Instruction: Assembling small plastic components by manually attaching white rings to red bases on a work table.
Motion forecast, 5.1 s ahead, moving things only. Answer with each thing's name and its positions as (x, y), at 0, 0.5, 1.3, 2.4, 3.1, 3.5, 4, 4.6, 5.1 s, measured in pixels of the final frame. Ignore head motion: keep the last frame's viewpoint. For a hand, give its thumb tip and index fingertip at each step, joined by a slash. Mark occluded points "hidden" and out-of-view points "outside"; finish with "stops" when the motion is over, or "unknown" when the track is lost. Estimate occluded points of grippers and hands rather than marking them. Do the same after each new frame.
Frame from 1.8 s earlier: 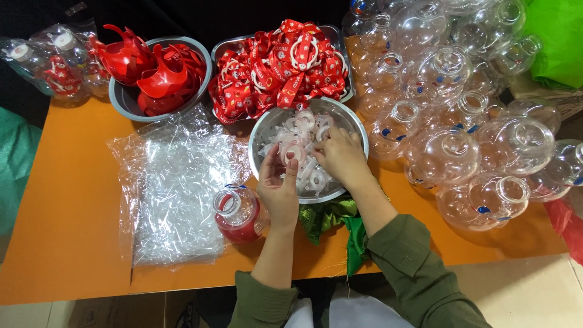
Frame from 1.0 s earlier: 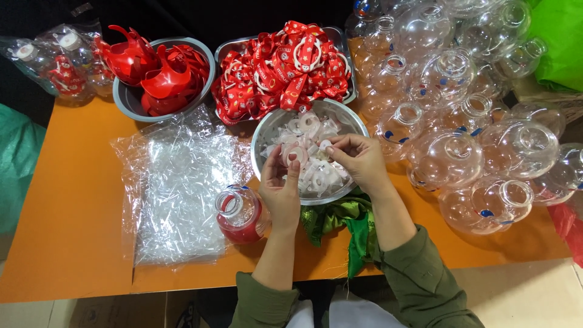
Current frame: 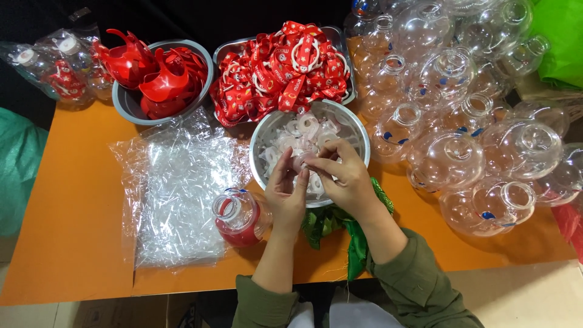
left hand: (309, 171)/(289, 148) (302, 171)/(289, 151) (303, 170)/(292, 153) (301, 168)/(295, 157) (304, 166)/(299, 157) (295, 166)/(289, 163) (301, 162)/(296, 162) (299, 165)/(296, 165) (296, 164)/(293, 166)
right hand: (310, 160)/(307, 162) (302, 162)/(308, 143) (303, 163)/(301, 148) (308, 162)/(299, 146) (310, 162)/(306, 144) (300, 164)/(296, 150) (304, 158)/(298, 163) (302, 159)/(295, 163) (301, 157)/(295, 160)

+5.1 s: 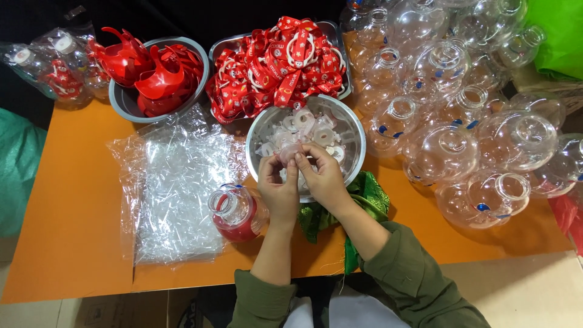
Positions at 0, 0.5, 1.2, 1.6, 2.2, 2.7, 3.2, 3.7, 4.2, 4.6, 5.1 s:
translucent pink ring cap: (290, 153) (293, 152) (294, 152) (293, 153) (272, 155) (277, 157) stops
left hand: (292, 159)/(289, 161) (298, 161)/(293, 159) (293, 158)/(284, 147) (297, 159)/(283, 151) (268, 162)/(258, 155) (274, 162)/(264, 155) stops
right hand: (296, 153)/(290, 156) (300, 152)/(297, 158) (300, 155)/(310, 135) (296, 155)/(295, 150) (342, 147)/(331, 145) (343, 156)/(334, 153) (323, 165)/(313, 155) (320, 138)/(317, 129) (304, 182)/(291, 162) (311, 158)/(303, 146) (309, 169)/(305, 161)

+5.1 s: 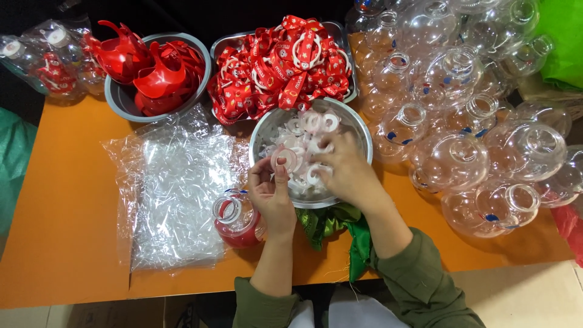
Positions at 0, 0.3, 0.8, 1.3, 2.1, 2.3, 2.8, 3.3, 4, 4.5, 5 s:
translucent pink ring cap: (284, 160) (284, 161) (285, 161) (286, 162) (287, 161) (290, 162) (299, 163) (303, 164) stops
left hand: (281, 166)/(270, 160) (281, 166)/(271, 158) (281, 166)/(270, 160) (282, 167)/(271, 159) (285, 168)/(273, 161) (288, 168)/(277, 159) (299, 167)/(289, 158) (301, 169)/(291, 160) (302, 169)/(293, 162) (306, 167)/(301, 163) (303, 167)/(303, 166)
right hand: (315, 173)/(311, 165) (320, 173)/(325, 165) (308, 178)/(309, 177) (304, 178)/(309, 172) (316, 167)/(321, 156) (317, 169)/(324, 158) (304, 181)/(304, 173) (309, 173)/(310, 142) (305, 168)/(307, 145) (303, 172)/(307, 150) (306, 173)/(318, 139)

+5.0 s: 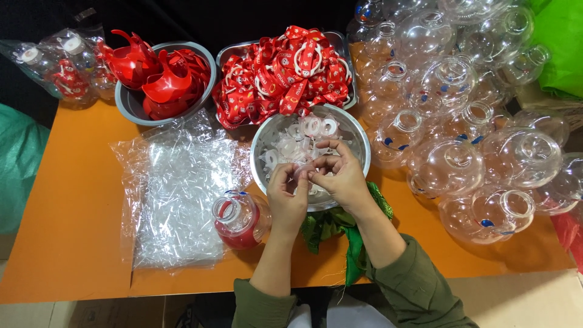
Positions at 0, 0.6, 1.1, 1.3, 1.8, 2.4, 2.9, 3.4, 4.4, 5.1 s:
left hand: (302, 171)/(302, 170) (301, 171)/(298, 170) (304, 174)/(304, 167) (305, 173)/(303, 167) (302, 170)/(303, 168) (300, 169)/(303, 167) (299, 170)/(301, 166) (298, 169)/(299, 164) (296, 167)/(292, 163) (291, 167)/(292, 164)
right hand: (305, 176)/(317, 144) (306, 173)/(312, 146) (310, 171)/(320, 145) (310, 172)/(319, 146) (309, 173)/(319, 149) (305, 172)/(314, 144) (305, 171)/(315, 153) (306, 169)/(315, 147) (307, 172)/(308, 152) (297, 179)/(299, 176)

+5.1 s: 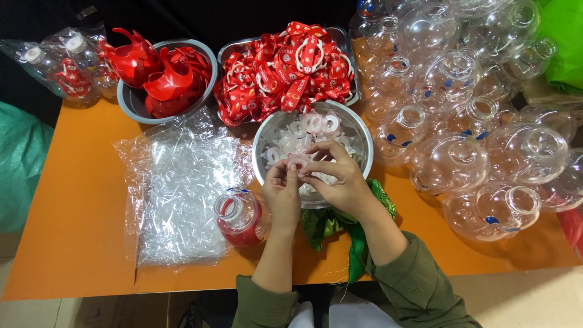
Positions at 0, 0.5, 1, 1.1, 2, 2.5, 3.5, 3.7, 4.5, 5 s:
translucent pink ring cap: (299, 164) (302, 161) (308, 163) (307, 165) (310, 162) (316, 165) (309, 163) stops
left hand: (293, 165)/(293, 161) (293, 168)/(294, 157) (308, 173)/(302, 161) (307, 176)/(300, 164) (306, 168)/(303, 161) (315, 172)/(309, 168) (308, 170)/(303, 166) (307, 170)/(303, 166) (309, 170)/(306, 163) (308, 167)/(303, 161)
right hand: (299, 177)/(301, 174) (307, 166)/(307, 164) (309, 162)/(308, 162) (309, 163)/(324, 144) (311, 168)/(326, 136) (319, 168)/(329, 138) (312, 167)/(311, 160) (312, 167)/(312, 161) (315, 171)/(316, 172) (316, 166)/(316, 163)

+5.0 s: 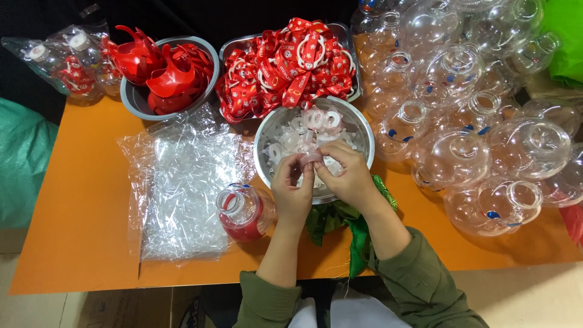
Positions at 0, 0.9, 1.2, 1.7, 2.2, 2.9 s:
translucent pink ring cap: (312, 159) (307, 172) (304, 163) (302, 169) (294, 172) (238, 184)
left hand: (309, 163)/(304, 157) (303, 173)/(291, 166) (301, 171)/(296, 167) (301, 170)/(299, 169) (296, 175)/(275, 157) (252, 192)/(214, 166)
right hand: (317, 162)/(317, 158) (311, 169)/(307, 160) (305, 173)/(310, 174) (310, 175)/(315, 169) (301, 178)/(320, 183) (235, 198)/(218, 169)

